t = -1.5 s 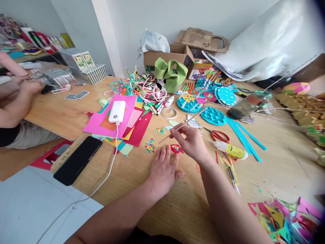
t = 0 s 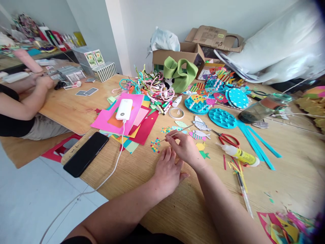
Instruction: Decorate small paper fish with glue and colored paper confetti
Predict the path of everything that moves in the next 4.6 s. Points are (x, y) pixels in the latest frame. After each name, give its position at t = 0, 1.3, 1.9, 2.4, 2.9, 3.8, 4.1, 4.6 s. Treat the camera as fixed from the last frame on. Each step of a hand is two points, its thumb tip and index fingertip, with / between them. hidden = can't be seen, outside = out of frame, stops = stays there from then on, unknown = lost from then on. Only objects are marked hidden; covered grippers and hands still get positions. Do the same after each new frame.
thin wooden stick: (177, 133) (209, 121) (189, 128) (181, 131) (181, 129) (177, 125) (171, 128) (172, 129)
right hand: (167, 136)/(166, 141) (190, 122)/(188, 127) (179, 129)/(178, 135) (171, 133)/(172, 139) (171, 132)/(170, 137) (170, 129)/(170, 133) (162, 134)/(163, 139) (165, 133)/(165, 137)

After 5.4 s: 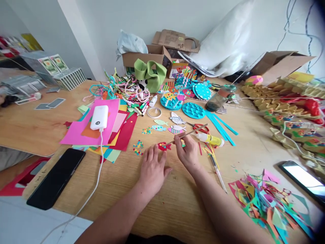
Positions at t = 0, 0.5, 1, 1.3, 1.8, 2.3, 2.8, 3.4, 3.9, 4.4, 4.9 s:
thin wooden stick: (187, 134) (152, 129) (147, 133) (153, 131) (186, 133) (181, 136) stops
right hand: (176, 136)/(175, 143) (146, 134)/(147, 139) (140, 138)/(141, 143) (145, 135)/(145, 140) (175, 136)/(174, 142) (173, 139)/(172, 145) stops

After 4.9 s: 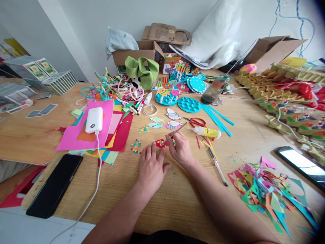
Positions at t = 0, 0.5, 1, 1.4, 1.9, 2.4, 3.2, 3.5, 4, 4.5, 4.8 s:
thin wooden stick: (175, 133) (175, 133) (176, 132) (178, 131) (180, 131) (175, 117) (145, 129) stops
right hand: (168, 137)/(168, 142) (167, 137)/(167, 142) (168, 136)/(168, 142) (169, 135)/(170, 141) (171, 133)/(171, 140) (161, 120)/(160, 126) (139, 134)/(140, 140) stops

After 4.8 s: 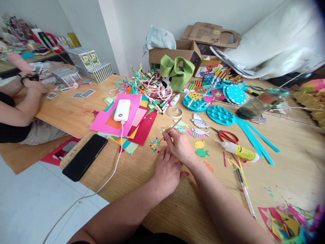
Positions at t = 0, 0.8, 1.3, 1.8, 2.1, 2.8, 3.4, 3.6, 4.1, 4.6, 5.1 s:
thin wooden stick: (170, 130) (170, 131) (206, 129) (200, 135) (199, 135) (198, 135) (198, 136) (199, 135) stops
right hand: (164, 133)/(165, 139) (164, 133)/(164, 140) (195, 131)/(193, 138) (191, 138)/(189, 144) stops

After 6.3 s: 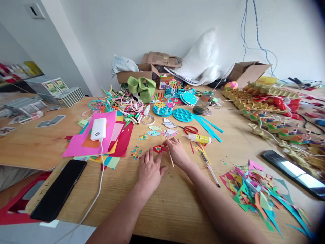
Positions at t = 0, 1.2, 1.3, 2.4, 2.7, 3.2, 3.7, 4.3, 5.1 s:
thin wooden stick: (169, 153) (182, 158) (182, 158) (188, 153) (188, 154) (185, 156) (182, 157) (184, 156) (185, 156)
red paper fish with confetti dots: (159, 149) (161, 154) (161, 154) (164, 165) (163, 165) (164, 165) (163, 164) (161, 162) (160, 160)
left hand: (165, 166)/(161, 154) (157, 153)/(159, 154) (158, 153)/(158, 153) (163, 160)/(163, 162) (163, 160)/(161, 163) (162, 160)/(162, 162) (162, 159)/(161, 162) (159, 157)/(160, 159) (157, 157)/(159, 158)
right hand: (164, 147)/(163, 148) (170, 154)/(172, 152) (170, 154)/(171, 152) (179, 156)/(173, 160) (177, 158)/(172, 161) (173, 160)/(169, 164) (172, 162)/(168, 166) (175, 160)/(169, 164) (175, 160)/(171, 163)

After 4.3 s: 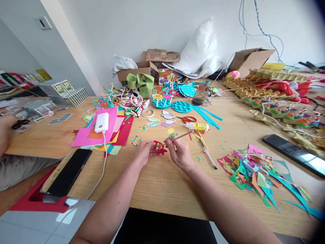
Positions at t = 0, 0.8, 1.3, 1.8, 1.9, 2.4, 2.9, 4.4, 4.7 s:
thin wooden stick: (178, 138) (179, 137) (185, 140) (174, 148) (174, 147) (173, 147) (173, 149) (176, 150) (172, 148)
red paper fish with confetti dots: (159, 148) (158, 146) (156, 143) (156, 141) stops
left hand: (157, 143)/(157, 145) (155, 143)/(156, 144) (154, 141)/(154, 141) (152, 139)/(154, 138) (152, 137)/(155, 138) (158, 141)/(157, 139) (158, 142)/(158, 141) (154, 139)/(153, 139) (157, 139)/(156, 139)
right hand: (168, 141)/(164, 146) (169, 141)/(166, 145) (172, 137)/(168, 135) (164, 141)/(165, 141) (164, 141)/(165, 141) (162, 141)/(164, 141) (161, 143)/(163, 143) (171, 137)/(167, 136) (162, 141)/(161, 144)

